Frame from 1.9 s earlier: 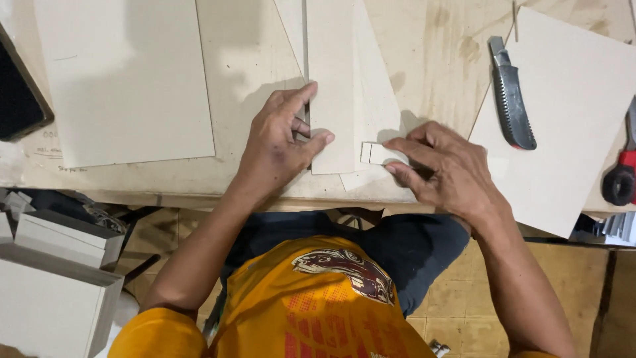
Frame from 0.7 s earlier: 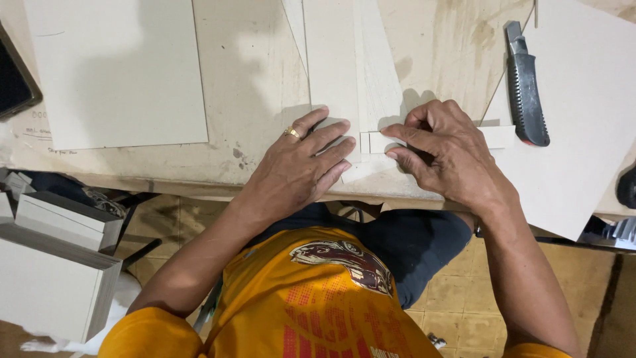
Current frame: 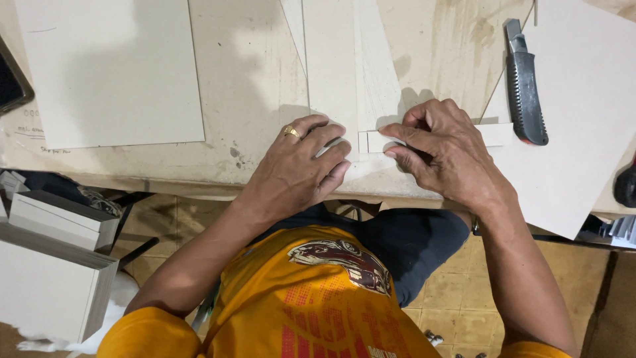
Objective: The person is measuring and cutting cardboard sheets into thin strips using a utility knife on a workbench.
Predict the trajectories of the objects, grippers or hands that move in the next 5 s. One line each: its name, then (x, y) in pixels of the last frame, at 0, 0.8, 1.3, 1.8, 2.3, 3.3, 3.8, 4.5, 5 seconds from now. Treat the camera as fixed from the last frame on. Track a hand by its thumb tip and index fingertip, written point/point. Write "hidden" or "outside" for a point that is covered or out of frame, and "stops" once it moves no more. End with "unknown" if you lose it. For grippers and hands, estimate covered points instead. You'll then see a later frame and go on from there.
narrow cardboard gauge strip with marked end: (436, 138) (435, 139) (436, 140) (437, 139) (436, 138) outside outside outside outside
wide long cardboard strip: (331, 68) (330, 67) (332, 67) (332, 67) (333, 66) (331, 30) (328, 33) stops
left hand: (345, 162)/(345, 148) (343, 162)/(345, 149) (348, 159)/(345, 149) (352, 160)/(348, 148) (353, 160)/(347, 149) (342, 133)/(359, 47) (344, 151)/(356, 41) (341, 145)/(354, 43) (341, 146)/(354, 44)
right hand: (390, 154)/(383, 128) (389, 157)/(381, 128) (389, 157)/(382, 128) (390, 156)/(381, 128) (390, 156)/(381, 128) (409, 10)/outside outside outside outside

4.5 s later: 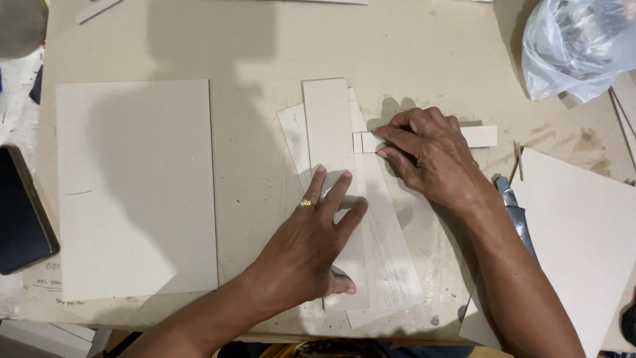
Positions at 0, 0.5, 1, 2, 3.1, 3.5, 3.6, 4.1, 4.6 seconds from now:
narrow cardboard gauge strip with marked end: (425, 139) (425, 139) (425, 139) (425, 139) (440, 285) (440, 288) stops
wide long cardboard strip: (335, 189) (334, 188) (335, 190) (334, 190) (334, 207) stops
left hand: (350, 294)/(361, 208) (350, 295)/(361, 206) (350, 296)/(361, 206) (351, 296)/(361, 207) (349, 287)/(358, 205) (363, 266)/(356, 208) (364, 262)/(356, 205) (364, 265)/(356, 202) (366, 270)/(357, 202)
right hand: (381, 155)/(374, 132) (380, 154)/(373, 132) (381, 156)/(372, 133) (379, 156)/(373, 134) (399, 300)/(388, 274) (395, 296)/(385, 277) stops

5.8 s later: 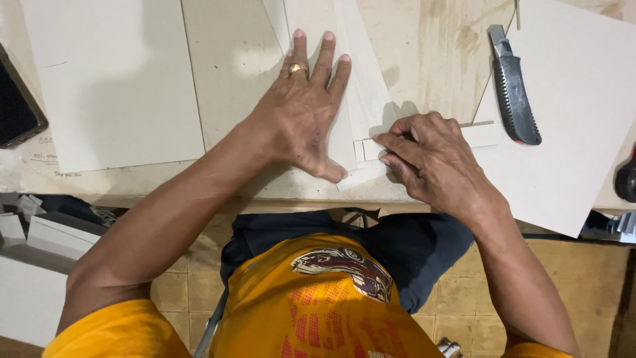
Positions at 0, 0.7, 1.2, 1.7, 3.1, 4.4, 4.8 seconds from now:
narrow cardboard gauge strip with marked end: (426, 142) (444, 139) (442, 139) (433, 132) (430, 134) (444, 148) (432, 137)
left hand: (340, 184)/(351, 55) (345, 182)/(350, 54) (348, 183)/(351, 54) (349, 181)/(351, 55) (351, 161)/(349, 55) (350, 180)/(350, 67) (351, 162)/(350, 67)
right hand: (388, 161)/(374, 136) (403, 162)/(391, 134) (400, 157)/(387, 135) (395, 160)/(379, 130) (393, 159)/(379, 134) (402, 170)/(386, 145) (392, 159)/(379, 134)

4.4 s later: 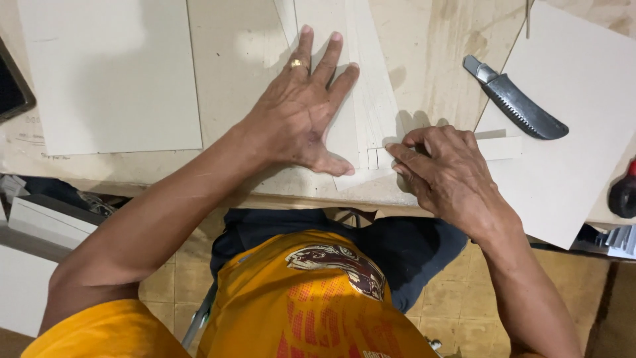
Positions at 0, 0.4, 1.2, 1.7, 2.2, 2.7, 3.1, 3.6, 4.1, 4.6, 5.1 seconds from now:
narrow cardboard gauge strip with marked end: (445, 153) (433, 142) (435, 139) (499, 57) outside outside stops
wide long cardboard strip: (327, 72) (327, 68) (328, 71) (326, 48) (324, 35) (326, 52) stops
left hand: (348, 180)/(355, 64) (351, 162)/(355, 65) (360, 152)/(355, 70) (345, 132)/(355, 25) (344, 126)/(348, 17) (352, 152)/(356, 16) stops
right hand: (401, 173)/(387, 146) (392, 162)/(380, 135) (391, 160)/(378, 134) (439, 81)/(434, 51) outside outside stops

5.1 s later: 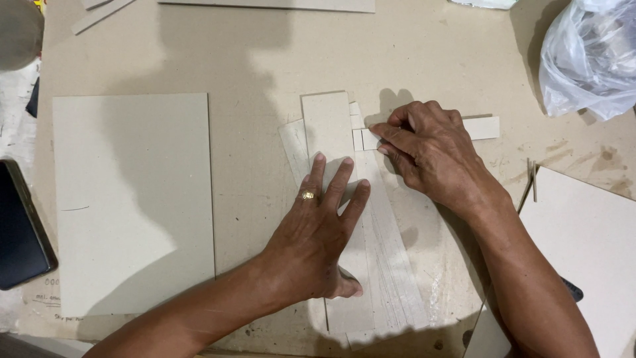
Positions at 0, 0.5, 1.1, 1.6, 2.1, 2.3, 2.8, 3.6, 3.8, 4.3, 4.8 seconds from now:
narrow cardboard gauge strip with marked end: (426, 133) (426, 134) (441, 135) (449, 286) (444, 286) (444, 286) (445, 288) (566, 228) stops
black utility knife: (573, 289) (573, 289) hidden hidden hidden hidden hidden (520, 270) (517, 270) (445, 254) outside
long cardboard strip with handwritten number: (267, 4) (267, 4) (267, 4) (267, 4) (267, 4) (267, 4) (267, 4) (267, 4) (267, 4) (267, 4) outside
left hand: (359, 298)/(364, 185) (358, 299)/(364, 186) (359, 292)/(364, 184) (358, 300)/(364, 180) (361, 305)/(363, 179) (362, 307)/(363, 179) (362, 305)/(364, 180) (343, 269)/(348, 165) (346, 274)/(345, 163) (349, 275)/(349, 165) (352, 275)/(350, 165)
right hand: (386, 149)/(371, 128) (386, 149)/(372, 129) (405, 146)/(384, 130) (412, 312)/(397, 283) (405, 306)/(387, 283) (404, 307)/(387, 283) (408, 306)/(387, 287) (502, 272)/(524, 238) (512, 285)/(526, 248) (435, 245)/(441, 224) (331, 12)/outside

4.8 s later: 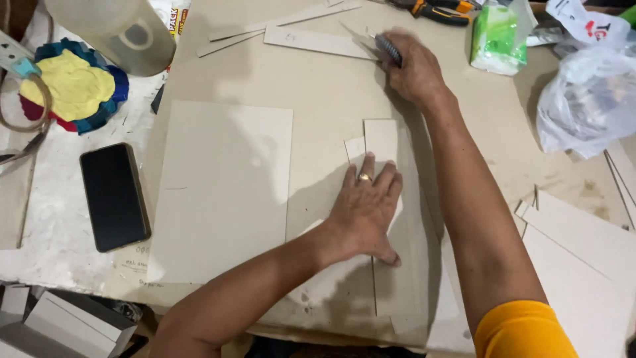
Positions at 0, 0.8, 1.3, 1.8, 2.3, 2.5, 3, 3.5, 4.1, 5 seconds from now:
black utility knife: (389, 50) (472, 236) (431, 190) (420, 164) (411, 162) (415, 179) (419, 298) (421, 352) (449, 256) (413, 167)
long cardboard strip with handwritten number: (333, 45) (459, 119) stops
left hand: (397, 268)/(400, 175) (393, 271)/(393, 180) (403, 279)/(397, 178) (396, 281)/(405, 176) (394, 292)/(409, 175) (393, 289)/(407, 177) (395, 290)/(400, 181) (392, 290)/(397, 179) (398, 293)/(400, 185) (400, 291)/(395, 185)
right hand: (391, 62)/(383, 44) (470, 252)/(488, 227) (434, 210)/(439, 181) (420, 184)/(426, 153) (413, 181)/(418, 150) (416, 200)/(421, 166) (418, 330)/(427, 284) outside/(428, 347) (446, 277)/(460, 246) (416, 184)/(416, 156)

